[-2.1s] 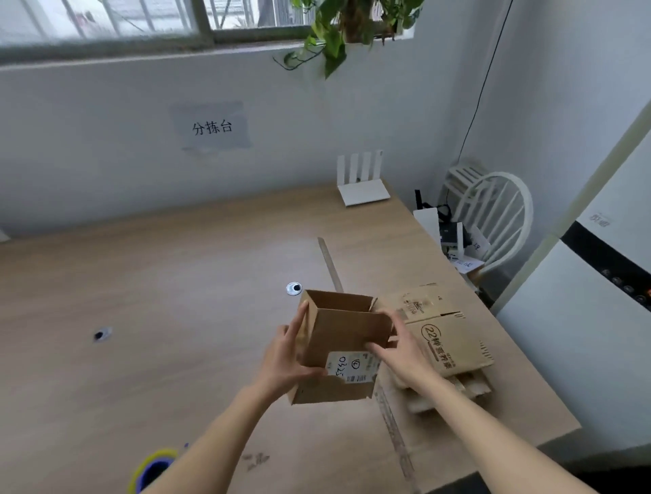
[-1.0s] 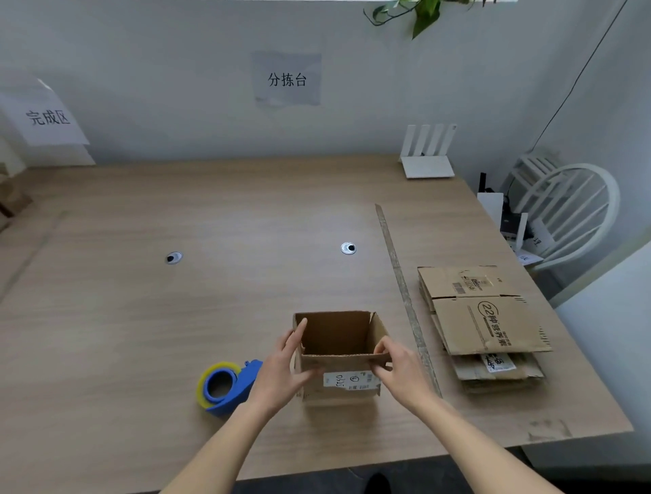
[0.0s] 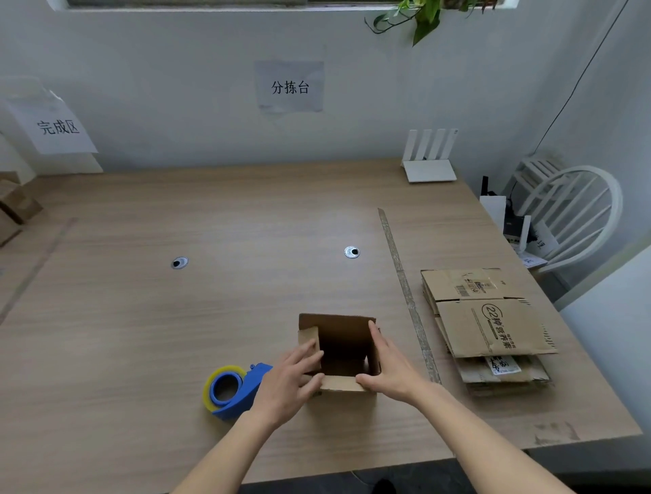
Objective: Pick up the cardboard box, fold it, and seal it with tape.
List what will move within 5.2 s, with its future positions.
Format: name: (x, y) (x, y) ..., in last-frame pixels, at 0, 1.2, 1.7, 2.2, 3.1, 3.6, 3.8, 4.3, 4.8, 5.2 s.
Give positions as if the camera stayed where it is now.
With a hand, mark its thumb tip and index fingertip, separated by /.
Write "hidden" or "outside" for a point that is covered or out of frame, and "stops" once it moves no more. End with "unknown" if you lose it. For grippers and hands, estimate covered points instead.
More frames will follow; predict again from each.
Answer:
small brown cardboard box: (339, 355) (341, 356) (333, 371) (331, 367) (329, 368) (347, 370) stops
blue tape dispenser with yellow roll: (235, 390) (235, 390) (235, 390) (235, 390) (249, 385) (301, 364) (309, 357) (313, 358) (315, 360) (321, 358)
left hand: (324, 371)/(322, 344) (321, 356)/(303, 315) (315, 370)/(307, 354) (316, 365)/(306, 344) (257, 392)/(255, 363) (321, 360)/(320, 339) (331, 354)/(330, 335) (341, 359)/(334, 339) (338, 359)/(318, 350) (349, 359)/(322, 348)
right hand: (356, 376)/(370, 319) (368, 357)/(369, 320) (356, 363)/(351, 340) (347, 368)/(349, 345) (345, 368)/(348, 349) (346, 354)/(336, 347) (344, 353)/(340, 350) (344, 353)/(343, 362) (371, 350)/(371, 360) (383, 353)/(379, 360)

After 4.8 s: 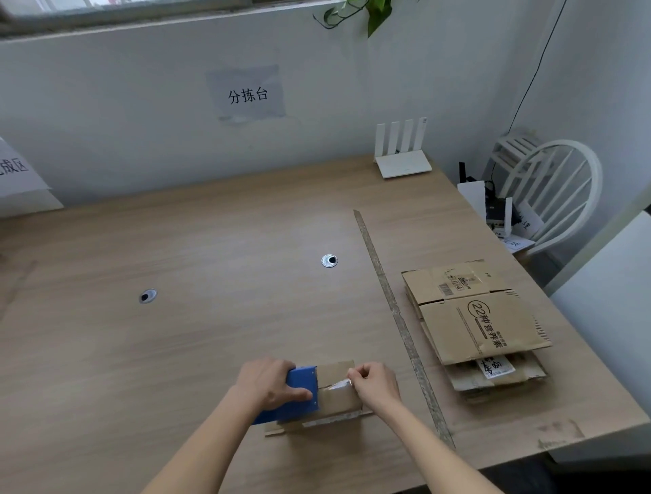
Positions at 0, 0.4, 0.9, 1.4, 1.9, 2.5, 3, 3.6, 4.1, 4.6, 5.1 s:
small brown cardboard box: (328, 397) (328, 397) (335, 393) (330, 393) (316, 395) (317, 394) (317, 398) (316, 404) (298, 399) (294, 407) (305, 417)
blue tape dispenser with yellow roll: (285, 395) (293, 391) (292, 388) (292, 388) (234, 412) (209, 424) (206, 437) (206, 437) (211, 431) (214, 427) (199, 421)
left hand: (311, 390)/(291, 380) (325, 387)/(296, 377) (326, 386)/(299, 375) (323, 382)/(295, 374) (261, 406)/(238, 403) (233, 420)/(223, 387) (282, 405)/(273, 388) (283, 395)/(262, 365) (247, 428)/(213, 399) (227, 419)/(218, 403) (223, 414)/(218, 389)
right hand: (350, 372)/(350, 384) (363, 373)/(359, 382) (355, 375)/(375, 379) (346, 372)/(353, 373) (344, 375)/(351, 376) (344, 374)/(353, 375) (343, 380)/(352, 381) (326, 431)/(329, 389) (293, 411)/(319, 398) (286, 385)/(285, 378) (243, 384)/(227, 386)

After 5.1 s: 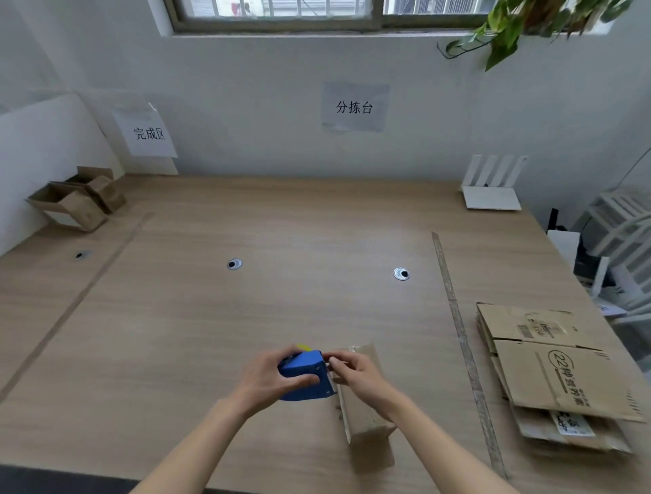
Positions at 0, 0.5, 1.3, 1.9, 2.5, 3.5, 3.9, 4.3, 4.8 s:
blue tape dispenser with yellow roll: (303, 375) (317, 375) (333, 367) (329, 361) (331, 359) (326, 363) (324, 345) (331, 348) (330, 349)
left hand: (317, 377)/(311, 355) (328, 388)/(321, 362) (339, 401)/(337, 370) (330, 411)/(332, 372) (334, 405)/(334, 371) (331, 399)/(325, 365) (332, 393)/(327, 359) (339, 384)/(333, 352) (341, 382)/(329, 351)
right hand: (332, 358)/(318, 356) (342, 360)/(328, 360) (354, 367)/(352, 364) (349, 361)/(343, 374) (337, 368)/(344, 368) (348, 377)/(351, 385) (355, 358)/(353, 360) (367, 361)/(366, 356) (360, 356)/(358, 361)

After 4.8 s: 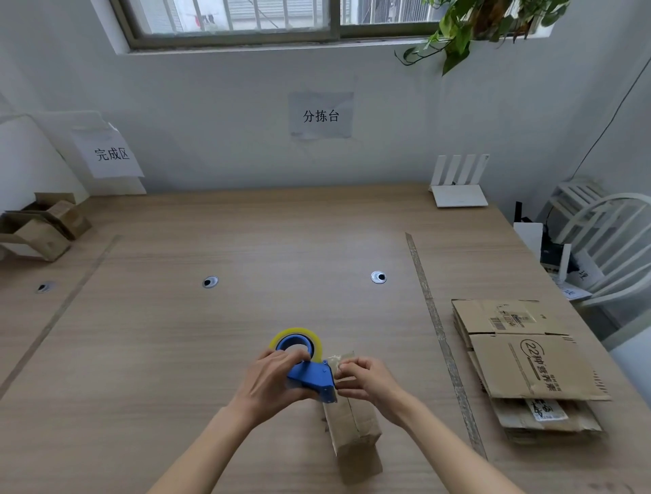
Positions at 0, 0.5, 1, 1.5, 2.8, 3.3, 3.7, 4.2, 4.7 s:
small brown cardboard box: (352, 416) (352, 416) (352, 416) (352, 416) (342, 399) (337, 401) (333, 404) (341, 394) (365, 390)
blue tape dispenser with yellow roll: (304, 365) (295, 393) (298, 430) (304, 444) (308, 452) (288, 456) (285, 452) (268, 430) (273, 420)
left hand: (319, 395)/(306, 365) (304, 414)/(297, 383) (313, 429)/(304, 404) (326, 431)/(311, 417) (327, 436)/(309, 431) (307, 439)/(285, 437) (316, 434)/(294, 434) (289, 429)/(273, 416) (292, 421)/(278, 406)
right hand: (338, 367)/(336, 372) (344, 401)/(344, 398) (360, 415)/(358, 412) (376, 415)/(378, 415) (340, 409)/(362, 377) (335, 420)/(356, 376) (329, 426)/(354, 380) (373, 420)/(351, 368) (345, 402)/(370, 369)

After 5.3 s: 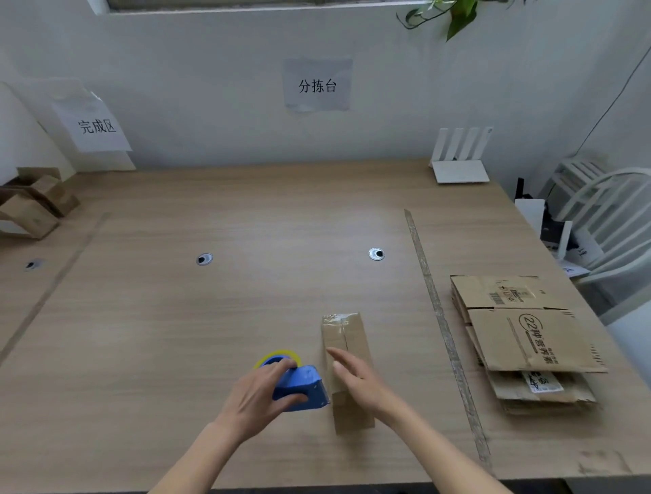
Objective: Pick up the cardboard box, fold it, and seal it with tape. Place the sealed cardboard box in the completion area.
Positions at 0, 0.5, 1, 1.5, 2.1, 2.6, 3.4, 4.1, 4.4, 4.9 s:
small brown cardboard box: (346, 367) (346, 367) (346, 367) (346, 367) (346, 367) (343, 361) (343, 356) (349, 348) (371, 257) (397, 172)
blue tape dispenser with yellow roll: (293, 383) (301, 378) (301, 395) (294, 390) (302, 388) (280, 396) (281, 380) (278, 381) (278, 381) hidden
left hand: (302, 395)/(296, 369) (310, 394)/(303, 364) (312, 383)/(303, 363) (310, 375)/(299, 365) (316, 379)/(302, 372) (296, 382)/(284, 378) (299, 384)/(287, 363) (345, 347)/(334, 335) (342, 256)/(349, 271) (398, 183)/(334, 161)
right hand: (332, 367)/(325, 352) (333, 361)/(321, 368) (367, 367)/(363, 366) (388, 375)/(384, 374) (374, 364)/(389, 343) (335, 378)/(368, 343) (324, 388)/(365, 341) (352, 364)/(369, 323) (380, 239)/(382, 254) (421, 184)/(423, 148)

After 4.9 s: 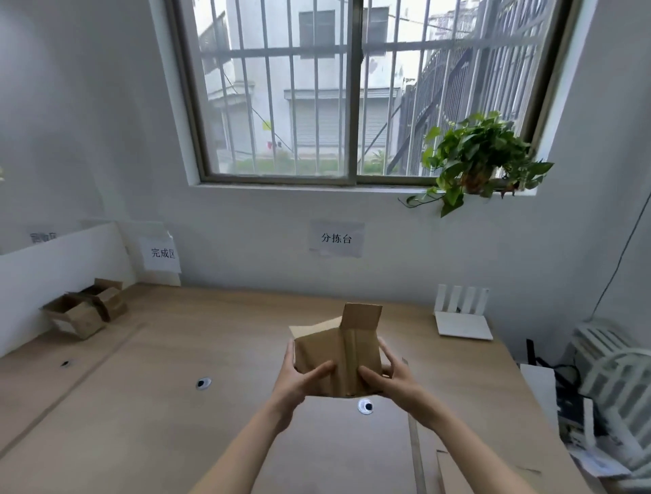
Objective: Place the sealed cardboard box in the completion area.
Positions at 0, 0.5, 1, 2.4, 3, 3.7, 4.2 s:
small brown cardboard box: (338, 359) (255, 350) (72, 375) outside (22, 325) stops
left hand: (336, 369)/(301, 334) (257, 364)/(217, 318) (60, 379)/(29, 343) outside (12, 340)/(21, 325) (10, 334)/(21, 320) (17, 278)/(34, 256)
right hand: (357, 371)/(372, 333) (280, 367)/(296, 310) (95, 388)/(107, 321) outside/(7, 321) (33, 344)/(50, 316) (32, 337)/(56, 318) (29, 285)/(62, 261)

